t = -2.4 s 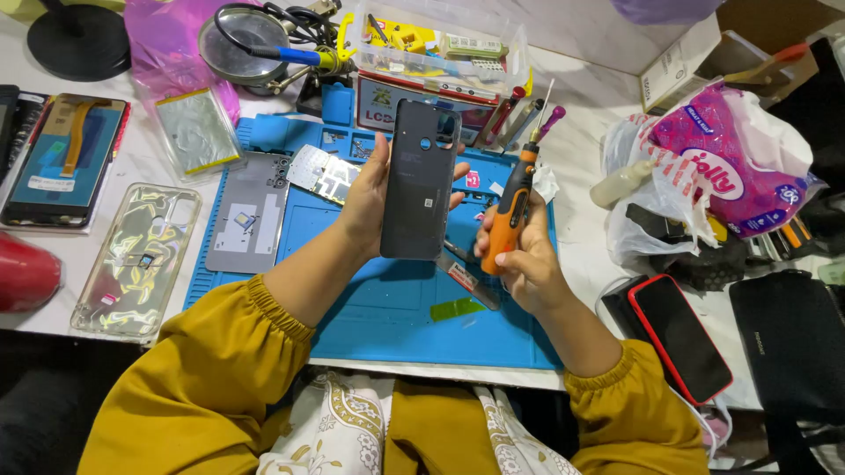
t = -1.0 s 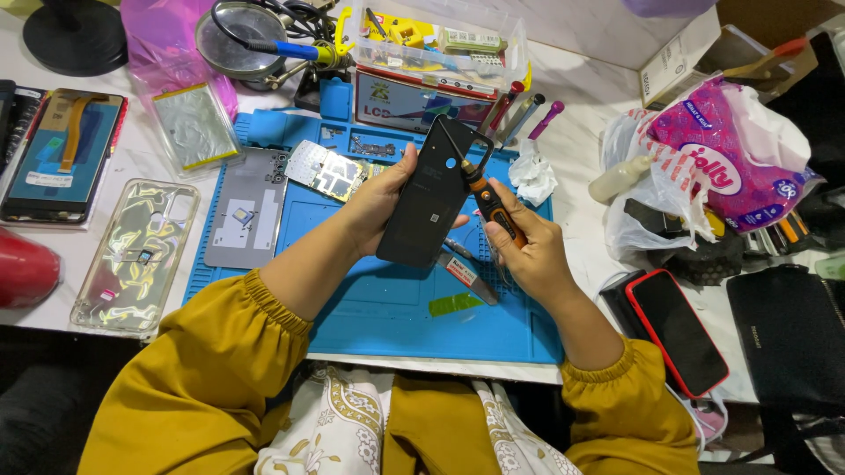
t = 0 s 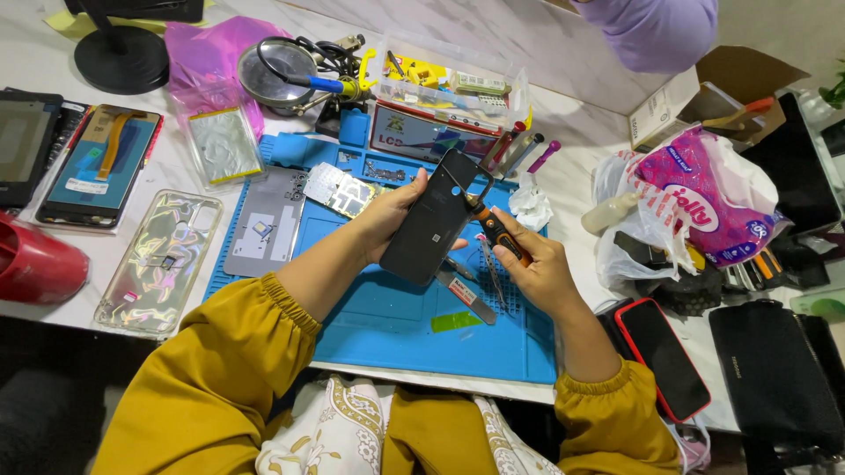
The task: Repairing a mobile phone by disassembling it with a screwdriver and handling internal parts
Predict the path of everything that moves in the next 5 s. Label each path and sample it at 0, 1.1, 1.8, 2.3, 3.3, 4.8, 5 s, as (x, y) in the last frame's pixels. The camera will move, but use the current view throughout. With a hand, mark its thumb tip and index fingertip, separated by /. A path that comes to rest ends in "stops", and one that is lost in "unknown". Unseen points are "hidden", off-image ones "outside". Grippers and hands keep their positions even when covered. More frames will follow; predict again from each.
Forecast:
right hand: (499, 247)/(497, 212) (505, 247)/(501, 212) (501, 246)/(497, 209) (505, 240)/(503, 206) (497, 244)/(493, 210) (494, 250)/(492, 215) (490, 261)/(486, 225)

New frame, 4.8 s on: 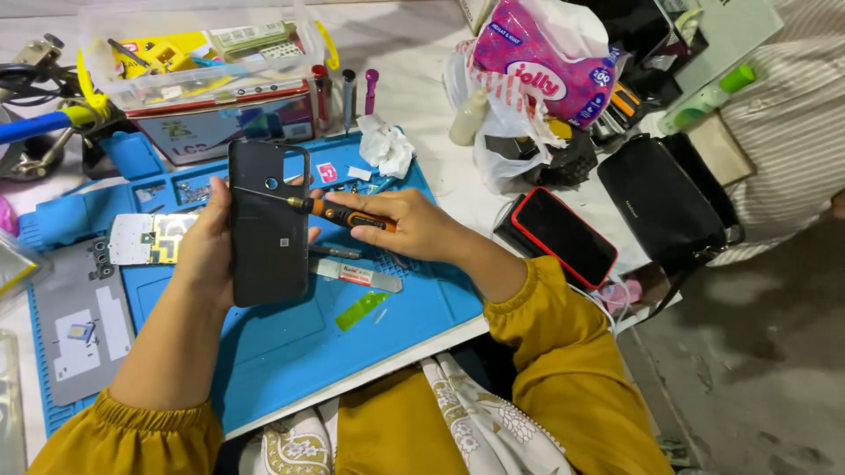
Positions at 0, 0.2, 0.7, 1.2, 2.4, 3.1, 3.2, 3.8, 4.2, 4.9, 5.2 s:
dark gray phone back cover: (269, 224) (267, 225) (258, 226) (256, 225) (239, 225) (244, 239) (246, 236) (265, 249) (269, 288) stops
orange and black electric rotary tool: (350, 216) (348, 225) (348, 217) (349, 210) (348, 212) (351, 206) (348, 210) (363, 215) (432, 170) (430, 163) (435, 179)
smartphone with portrait wallpaper and exposed back: hidden hidden hidden hidden hidden hidden hidden (248, 48) (248, 48) (255, 54) (240, 102)
left hand: (215, 181)/(282, 176) (218, 178)/(278, 166) (219, 178)/(284, 177) (226, 183)/(292, 192) (199, 166)/(276, 161) (227, 171)/(295, 184) (229, 177)/(295, 191) (257, 187)/(245, 153) (250, 120)/(236, 93) (232, 83)/(260, 81) (202, 138)/(229, 128)
right hand: (352, 227)/(330, 191) (356, 239)/(332, 203) (356, 231)/(334, 193) (354, 224)/(331, 184) (357, 223)/(333, 188) (354, 214)/(334, 178) (354, 221)/(334, 186) (366, 225)/(346, 195) (435, 185)/(449, 173) (432, 178)/(435, 147) (427, 158)/(436, 121)

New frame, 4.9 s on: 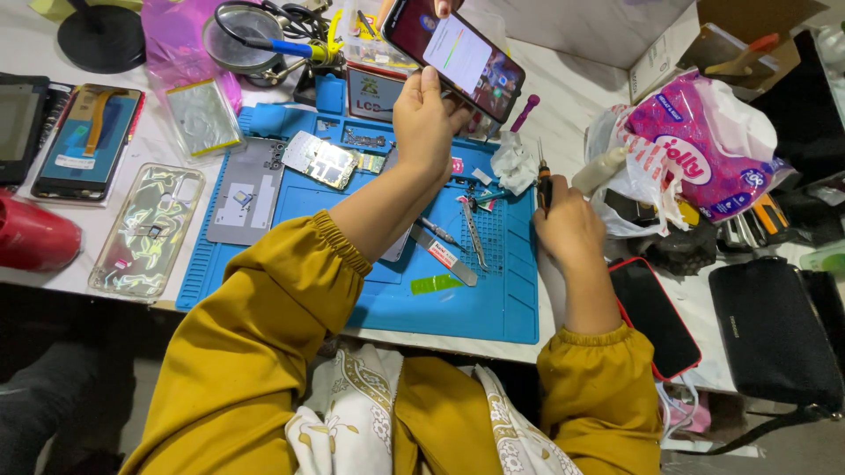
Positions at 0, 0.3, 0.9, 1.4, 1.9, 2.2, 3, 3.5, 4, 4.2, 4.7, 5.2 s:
smartphone with portrait wallpaper and exposed back: (456, 55) (426, 86) (437, 159) (439, 163) (434, 173) (437, 174) (437, 171) (440, 174) (445, 179) (446, 179) (439, 178) (439, 178)
left hand: (429, 70)/(448, 76) (389, 100)/(409, 102) (403, 147)/(423, 146) (424, 174)/(428, 161) (408, 163)/(430, 150) (411, 162)/(434, 152) (412, 163)/(432, 150) (418, 170)/(436, 157) (420, 176)/(441, 162) (420, 178)/(439, 164) (409, 165)/(429, 155) (409, 165)/(428, 153)
right hand: (540, 210)/(554, 185) (544, 190)/(567, 162) (479, 192)/(456, 165) (464, 209)/(458, 172) (443, 220)/(472, 164) (451, 218)/(470, 160) (445, 226)/(478, 160) (438, 228)/(468, 165) (477, 197)/(457, 179) (477, 197)/(456, 179) (456, 237)/(449, 190) (450, 245)/(445, 191)

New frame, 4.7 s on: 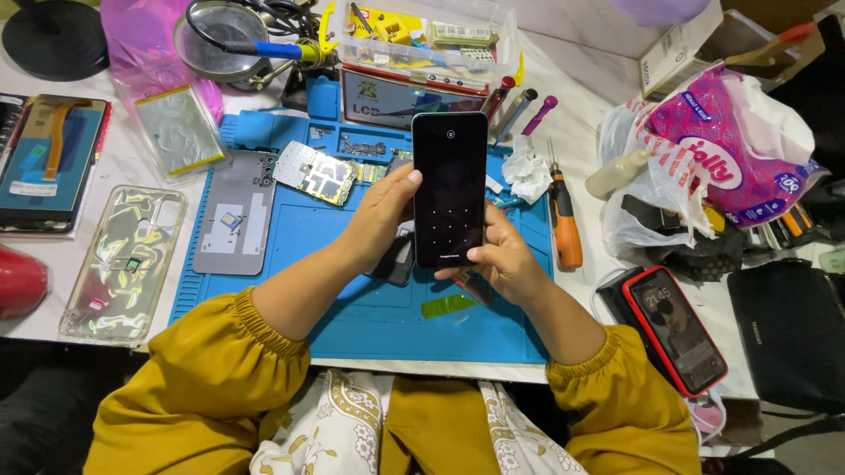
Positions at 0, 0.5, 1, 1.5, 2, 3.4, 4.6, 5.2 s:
smartphone with portrait wallpaper and exposed back: (449, 190) (449, 190) (451, 190) (450, 190) (450, 188) (428, 214) stops
left hand: (415, 177)/(436, 164) (415, 177)/(435, 161) (416, 178)/(436, 165) (420, 220)/(443, 180) (423, 225)/(446, 171) (475, 254)/(448, 155) (467, 243)/(441, 158) (473, 244)/(449, 158)
right hand: (470, 254)/(460, 202) (464, 264)/(456, 204) (467, 243)/(459, 201) (465, 268)/(461, 199) (459, 267)/(461, 198) (518, 184)/(463, 183) (502, 194)/(455, 190) (505, 192)/(456, 189)

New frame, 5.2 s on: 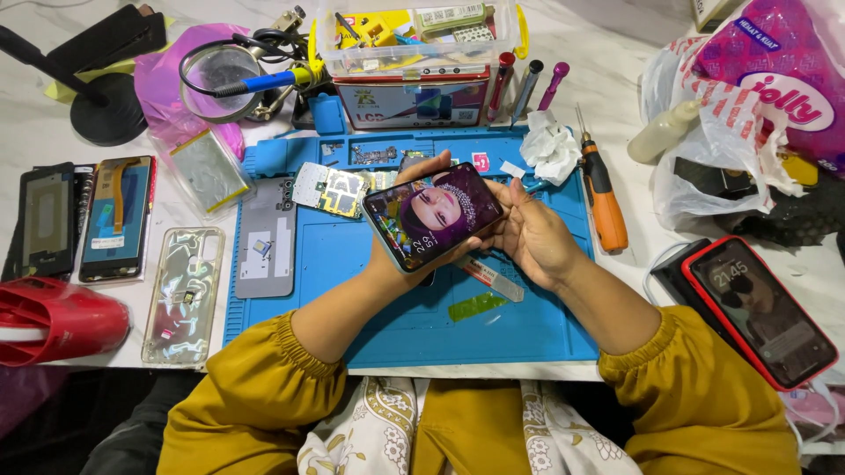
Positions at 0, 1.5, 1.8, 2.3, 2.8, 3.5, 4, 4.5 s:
orange and black electric rotary tool: (602, 195) (600, 193) (620, 134) (598, 135) (608, 126) (620, 136) (613, 140) (611, 139)
left hand: (480, 243)/(441, 156) (484, 263)/(461, 166) (473, 241)/(438, 155) (475, 243)/(439, 155) (477, 267)/(446, 163) (480, 278)/(458, 171) stops
right hand: (517, 178)/(469, 180) (587, 215)/(616, 192) (618, 136)/(619, 131) (570, 176)/(602, 120) (573, 183)/(620, 113) (589, 173)/(623, 128) (585, 174)/(614, 133) (588, 172)/(612, 134)

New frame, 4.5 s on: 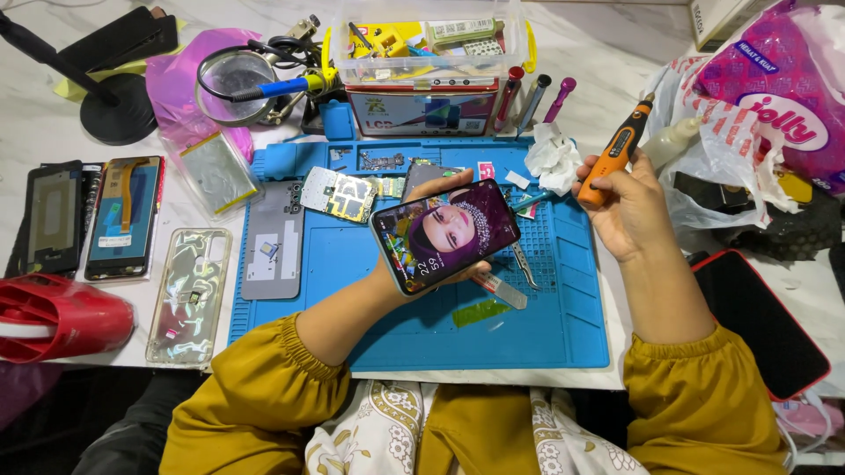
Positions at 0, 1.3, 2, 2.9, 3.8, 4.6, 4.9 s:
orange and black electric rotary tool: (617, 153) (619, 151) (596, 160) (620, 172) stops
smartphone with portrait wallpaper and exposed back: (445, 236) (442, 238) (438, 226) (447, 215) (446, 222) (450, 218) (459, 213)
left hand: (486, 282)/(466, 179) (472, 264)/(473, 163) (475, 273)/(459, 173) (469, 264)/(457, 158) (470, 276)/(473, 173) (489, 281)/(481, 192) (485, 274)/(465, 193)
right hand: (593, 184)/(617, 148) (604, 172)/(625, 141) (599, 175)/(609, 134) (490, 248)/(466, 233) (468, 262)/(468, 234) (471, 260)/(475, 227) (495, 240)/(491, 219)

